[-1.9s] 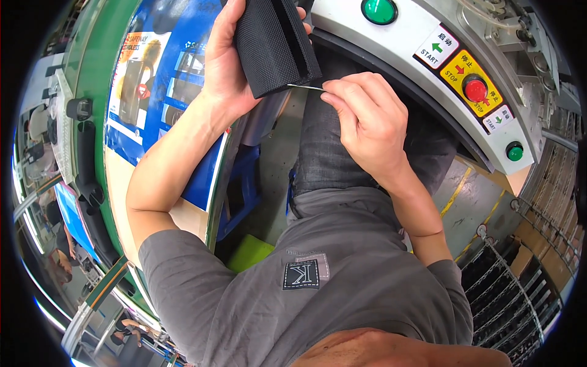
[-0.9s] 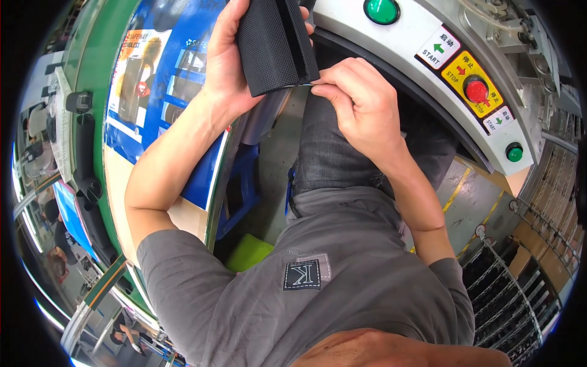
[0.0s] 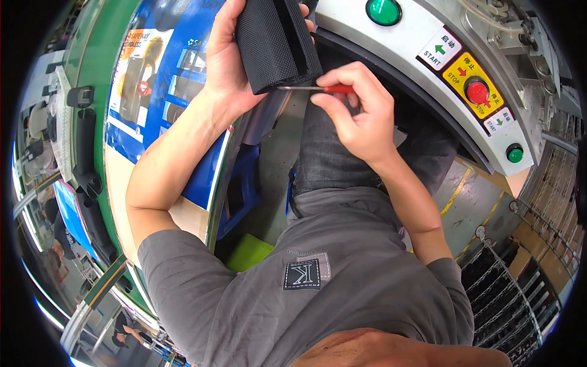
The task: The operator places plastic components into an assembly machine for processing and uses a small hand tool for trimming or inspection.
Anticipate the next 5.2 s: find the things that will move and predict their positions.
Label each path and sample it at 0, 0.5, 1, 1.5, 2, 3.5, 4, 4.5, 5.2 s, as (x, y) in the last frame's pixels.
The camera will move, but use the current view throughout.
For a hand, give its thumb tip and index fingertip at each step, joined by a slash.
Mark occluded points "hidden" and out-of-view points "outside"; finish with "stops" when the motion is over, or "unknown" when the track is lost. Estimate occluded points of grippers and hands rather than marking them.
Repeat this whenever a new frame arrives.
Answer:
black fabric-covered sleeve: (277, 41) (241, 29) (250, 16) (235, 16) (275, 16) stops
thin red-handled tool: (321, 89) (501, 190) (508, 153) hidden hidden hidden hidden hidden hidden
yellow lighter: hidden hidden (498, 128) (479, 136) (431, 152) (307, 87) (304, 115) (293, 127) (314, 83)
left hand: outside/(301, 1) (220, 7)/(275, 1) outside (215, 2)/outside outside outside outside outside outside
right hand: (322, 98)/(323, 93) (503, 186)/(512, 185) (507, 151)/(509, 152) (505, 141)/(503, 140) (416, 150)/(415, 144) (298, 100)/(301, 76) (307, 108)/(290, 76) (302, 113)/(283, 81) (307, 88)/(320, 78)

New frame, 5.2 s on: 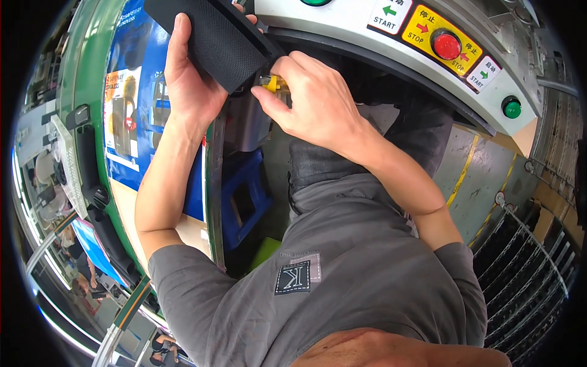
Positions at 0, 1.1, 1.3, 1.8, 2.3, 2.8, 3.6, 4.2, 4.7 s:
black fabric-covered sleeve: (216, 37) (215, 38) (216, 37) (210, 35) (207, 35) (204, 36) (205, 35) (205, 35) (202, 32)
yellow lighter: (274, 84) (265, 82) (263, 84) (254, 90) (257, 120) (263, 112) (263, 113) (257, 128) (301, 118)
left hand: (181, 16)/(232, 2) (181, 13)/(229, 2) (181, 13)/(230, 1) (169, 27)/(223, 1) (173, 15)/(222, 1) (168, 28)/(221, 4) (165, 30)/(222, 4) (167, 30)/(222, 4) (166, 26)/(220, 8)
right hand: (267, 91)/(277, 78) (257, 90)/(270, 77) (255, 92)/(267, 78) (249, 100)/(258, 82) (264, 113)/(237, 91) (277, 106)/(243, 81) (273, 99)/(249, 75) (269, 104)/(245, 77) (295, 107)/(282, 79)

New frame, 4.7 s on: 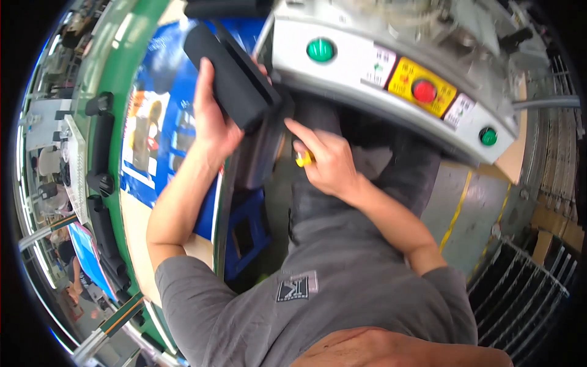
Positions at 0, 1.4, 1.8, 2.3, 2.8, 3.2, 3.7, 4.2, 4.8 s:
black fabric-covered sleeve: (231, 75) outside hidden hidden hidden hidden hidden hidden hidden
yellow lighter: (305, 158) (375, 129) (526, 178) (496, 129) hidden hidden hidden hidden (516, 152)
black fabric-covered sleeve: (99, 104) (99, 104) (99, 104) (99, 104) (99, 104) (96, 78) (157, 36) (352, 120) (413, 150)
left hand: (204, 64)/(247, 57) outside (202, 28)/outside (206, 81)/(207, 52) (141, 77)/(130, 71) (105, 78)/(98, 80) (109, 25)/(103, 16) (332, 162)/(342, 106) (391, 185)/(393, 105)
right hand: (300, 148)/(291, 124) (349, 139)/(342, 134) (486, 164)/(493, 165) (482, 130)/(485, 130) (469, 171)/(470, 167) (427, 153)/(425, 149) (302, 187)/(300, 153) (338, 173)/(345, 107) (367, 185)/(393, 120)

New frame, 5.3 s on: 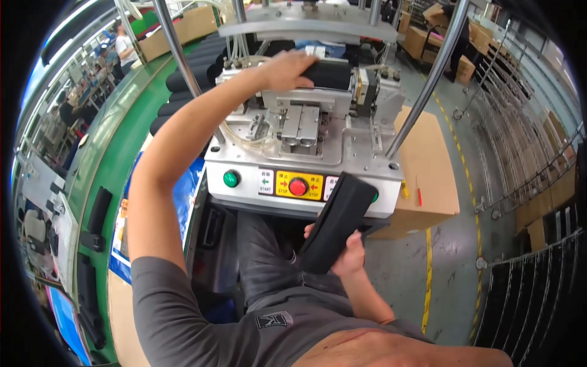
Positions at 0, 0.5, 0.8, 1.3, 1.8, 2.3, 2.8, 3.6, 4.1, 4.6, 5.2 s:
black fabric-covered sleeve: (314, 73) (269, 252) (274, 249) (278, 253) (281, 256) (265, 228) (208, 169) (198, 83) (203, 80) hidden hidden
black fabric-covered sleeve: (338, 223) (306, 83) (300, 71) (304, 72) (305, 73) (306, 79) (312, 78) stops
black fabric-covered sleeve: (99, 210) (99, 210) (99, 210) (99, 210) (99, 210) (99, 210) (99, 210) (99, 210) (101, 193) (197, 181) (252, 211)
left hand: (309, 84)/(317, 59) (256, 256)/(272, 232) (258, 254)/(270, 231) (259, 258)/(269, 234) (259, 258)/(270, 236) (252, 240)/(260, 211) (192, 195)/(194, 154) (180, 99)/(186, 80) (107, 201)/(100, 191) (186, 213)/(181, 167) (249, 240)/(250, 207)
right hand: (349, 241)/(324, 213) (329, 105)/(324, 61) (314, 82)/(302, 55) (314, 82)/(305, 61) (315, 84)/(308, 66) (300, 80)/(306, 57) (354, 211)/(357, 193) (287, 243)/(288, 242) (290, 245)/(291, 241) (255, 257)/(258, 216) (253, 246)/(261, 208)

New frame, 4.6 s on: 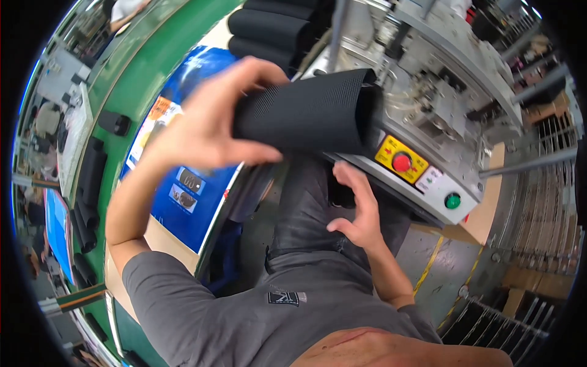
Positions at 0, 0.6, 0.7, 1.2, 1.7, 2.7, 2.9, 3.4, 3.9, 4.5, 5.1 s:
black fabric-covered sleeve: (456, 57) (456, 57) (456, 57) (456, 57) (445, 49) (326, 209) (328, 210) (327, 210) (331, 202) (316, 156) (320, 151)
black fabric-covered sleeve: (307, 115) (333, 162) (336, 161) (378, 196) (419, 214) (442, 41) (442, 41) (439, 42) hidden hidden hidden
left hand: (265, 149)/(280, 83) (326, 199)/(336, 159) (326, 200)/(332, 159) (360, 225)/(379, 175) (434, 52)/(446, 37) (308, 211)/(331, 192) (308, 211)/(331, 191) (308, 210)/(329, 191) (314, 204)/(341, 184) (299, 164)/(317, 134) (298, 154)/(316, 131)
right hand: (322, 218)/(339, 172) (325, 206)/(344, 163) (325, 205)/(348, 163) (354, 221)/(384, 172) (423, 236)/(406, 197) (456, 64)/(452, 34) (455, 60)/(452, 34) (453, 63)/(447, 39) (463, 97)/(460, 67) (451, 200)/(467, 184) (356, 169)/(351, 163)

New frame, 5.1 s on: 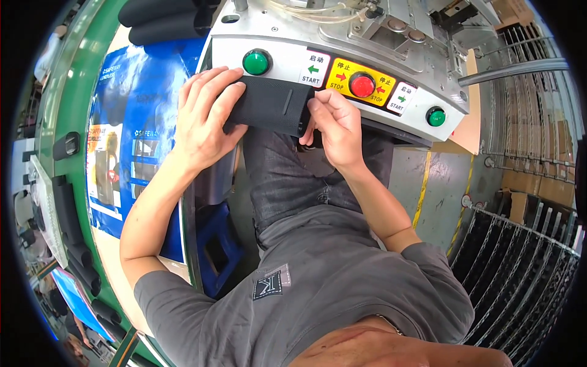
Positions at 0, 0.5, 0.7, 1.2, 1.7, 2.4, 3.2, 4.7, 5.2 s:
black fabric-covered sleeve: (264, 106) outside outside outside outside hidden hidden hidden hidden
black fabric-covered sleeve: hidden hidden hidden hidden hidden outside outside (295, 162) (299, 164)
black fabric-covered sleeve: (66, 146) (66, 146) (66, 146) (66, 146) (64, 134) (317, 113) (381, 124) outside outside
left hand: (240, 118)/(247, 86) (122, 24)/outside outside (106, 16)/outside (54, 150)/(51, 141) (288, 158)/(303, 103) (411, 45)/(404, 9) (281, 170)/(297, 144) (281, 171)/(297, 144)
right hand: (311, 112)/(304, 106) (310, 133)/(301, 138) (306, 143)/(302, 143) (306, 145)/(299, 143) (305, 151)/(297, 145) (305, 177)/(314, 117) (349, 180)/(370, 108) outside outside

